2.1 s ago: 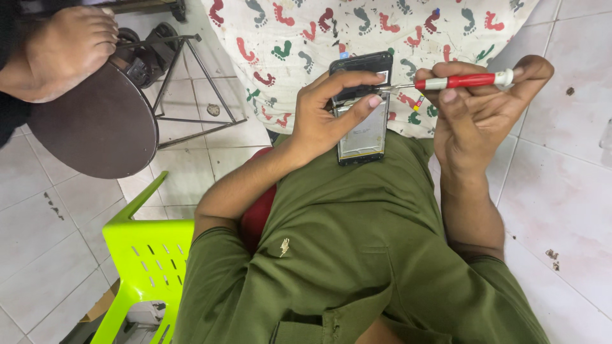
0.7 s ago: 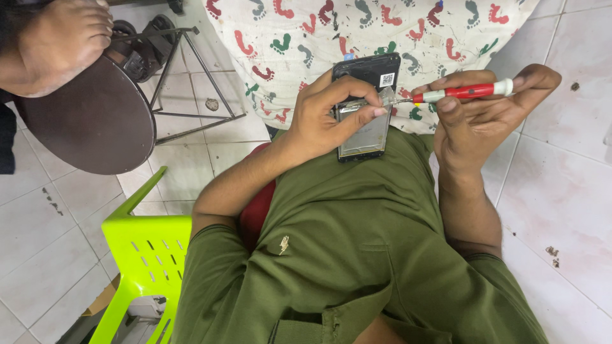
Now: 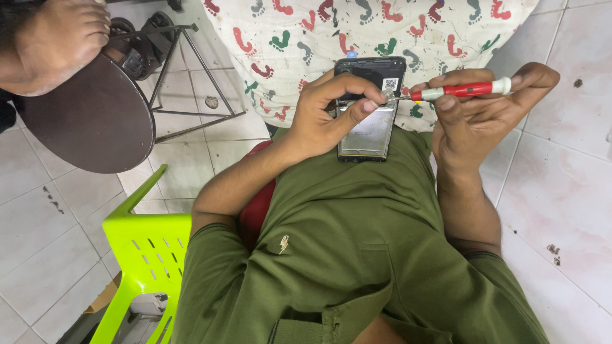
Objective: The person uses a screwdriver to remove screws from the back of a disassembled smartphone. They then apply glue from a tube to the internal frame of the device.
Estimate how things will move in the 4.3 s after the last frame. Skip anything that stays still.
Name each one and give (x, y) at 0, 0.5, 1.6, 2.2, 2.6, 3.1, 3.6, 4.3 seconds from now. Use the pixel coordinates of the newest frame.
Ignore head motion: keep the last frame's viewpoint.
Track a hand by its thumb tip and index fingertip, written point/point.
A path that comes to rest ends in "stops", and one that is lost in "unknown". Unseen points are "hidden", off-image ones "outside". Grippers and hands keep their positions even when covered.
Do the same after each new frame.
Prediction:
black smartphone with back cover removed: (367, 110) (366, 109) (361, 106) (383, 103) (362, 81) (356, 82) stops
red and white precision screwdriver: (451, 91) (452, 95) (450, 90) (460, 106) (402, 135) (384, 127) (385, 128) (393, 123)
left hand: (374, 106)/(375, 99) (374, 108)/(372, 98) (377, 95)/(374, 84) (339, 78)/(394, 74) (330, 50)/(384, 53) (326, 53)/(376, 54) stops
right hand: (445, 90)/(505, 89) (442, 97)/(514, 89) (436, 92)/(520, 83) (447, 106)/(522, 105) (393, 135)/(452, 130) (375, 133)/(425, 122) (375, 135)/(426, 123) (382, 123)/(437, 109)

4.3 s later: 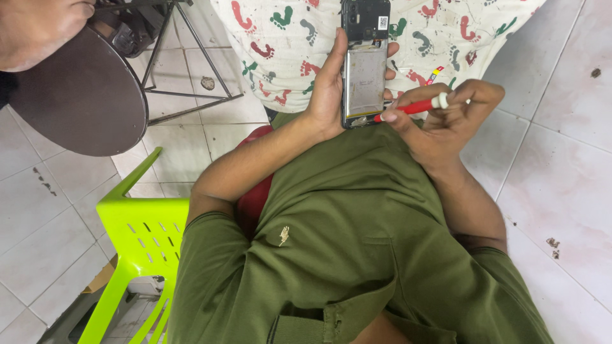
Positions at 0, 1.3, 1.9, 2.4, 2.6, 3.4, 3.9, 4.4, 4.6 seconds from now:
black smartphone with back cover removed: (364, 63) (368, 63) (365, 60) (374, 81) (373, 79) (372, 81) (371, 79) (386, 74) (387, 73)
red and white precision screwdriver: (404, 110) (403, 99) (415, 99) (471, 87) (469, 88) (472, 95) (470, 102) (474, 99) (417, 118)
left hand: (333, 33)/(388, 36) (337, 37)/(392, 38) (333, 35)/(389, 34) (392, 104)/(393, 81) (391, 104)/(392, 86) (389, 111)/(385, 100) (389, 105)/(385, 99) (364, 67)/(373, 19) (356, 42)/(393, 27)
right hand: (392, 110)/(452, 97) (393, 96)/(448, 83) (413, 98)/(471, 86) (479, 88)/(545, 72) (477, 88)/(542, 75) (480, 96)/(546, 84) (467, 103)/(539, 101) (463, 97)/(542, 91) (420, 113)/(480, 114)

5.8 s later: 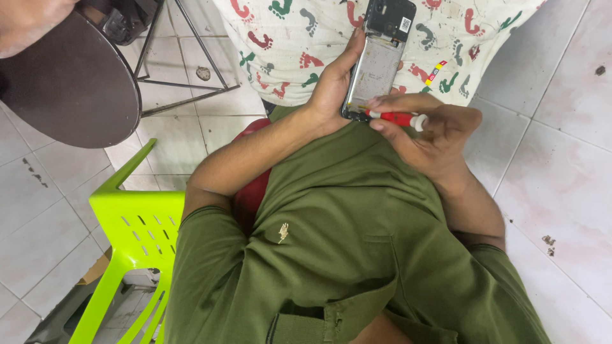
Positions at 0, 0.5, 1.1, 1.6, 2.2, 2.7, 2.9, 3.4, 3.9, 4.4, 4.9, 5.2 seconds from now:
black smartphone with back cover removed: (379, 58) (379, 56) (376, 56) (387, 56) (387, 69) (392, 69) (388, 67) (384, 66) (387, 69) (384, 69) stops
red and white precision screwdriver: (389, 117) (379, 109) (375, 115) (432, 85) (472, 90) (471, 92) (478, 103) (461, 111) (457, 107) (440, 124) (433, 126) (413, 137)
left hand: (354, 38)/(386, 29) (355, 35)/(385, 27) (353, 35)/(383, 25) (355, 47)/outside (393, 107)/(397, 94) (394, 101)/(390, 93) (391, 94)/(392, 90) (391, 86)/(388, 83) (358, 56)/(407, 52) (352, 43)/(407, 46) (351, 42)/(405, 47) (348, 41)/(402, 49)
right hand: (377, 120)/(416, 105) (376, 117)/(416, 107) (362, 117)/(402, 109) (430, 85)/(496, 75) (466, 82)/(539, 80) (465, 86)/(539, 90) (465, 103)/(548, 102) (447, 110)/(513, 121) (448, 103)/(519, 108) (422, 124)/(477, 112) (416, 127)/(480, 117) (414, 144)/(447, 132)

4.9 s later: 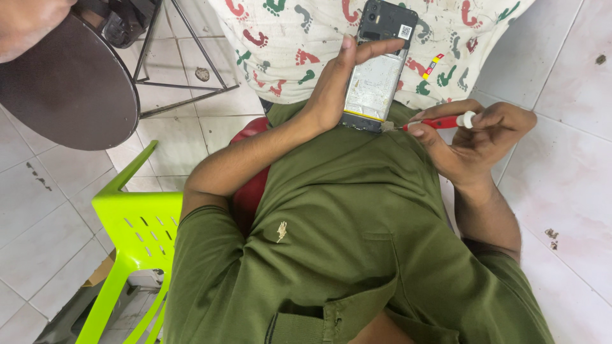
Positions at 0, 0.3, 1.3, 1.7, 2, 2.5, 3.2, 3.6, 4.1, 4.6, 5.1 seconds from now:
black smartphone with back cover removed: (377, 67) (376, 69) (370, 67) (370, 67) (364, 47) (358, 48) (356, 53) (356, 56) (355, 57) stops
red and white precision screwdriver: (430, 123) (410, 135) (402, 136) (403, 130) (451, 60) (424, 36) (389, 3) stops
left hand: (345, 40)/(400, 44) (343, 39)/(397, 46) (339, 32)/(393, 43) (338, 30)/(393, 40) (329, 36)/(376, 20) (314, 14)/(377, 12) (352, 53)/(362, 18) (356, 49)/(358, 25) (357, 49)/(358, 26) stops
right hand: (413, 125)/(476, 113) (411, 142)/(443, 128) (387, 134)/(428, 142) (390, 133)/(436, 129) (439, 62)/(487, 34) (413, 37)/(427, 7) (376, 77)/(376, 62) (379, 68)/(380, 61) stops

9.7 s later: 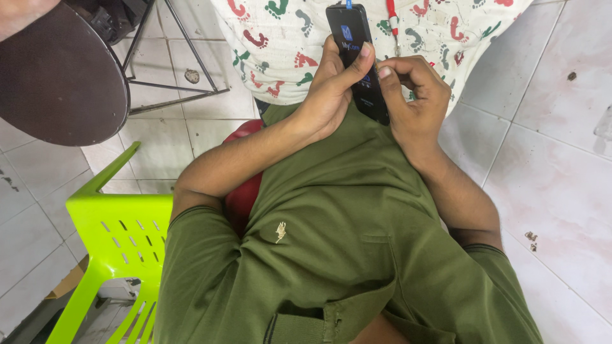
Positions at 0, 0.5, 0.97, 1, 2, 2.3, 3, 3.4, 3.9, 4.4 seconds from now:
left hand: (363, 50)/(361, 35) (362, 49)/(360, 37) (362, 49)/(361, 36) (362, 49)/(361, 36) (362, 50)/(361, 37) (364, 52)/(362, 34) (362, 51)/(360, 36) (365, 44)/(361, 33) (366, 31)/(360, 24) (365, 31)/(360, 27)
right hand: (384, 69)/(384, 65) (384, 67)/(383, 65) (384, 67)/(383, 65) (384, 67)/(383, 65) (385, 67)/(383, 65) (386, 69)/(384, 67) (382, 64)/(380, 61) (384, 56)/(383, 52) (387, 52)/(384, 46) (387, 52)/(383, 44)

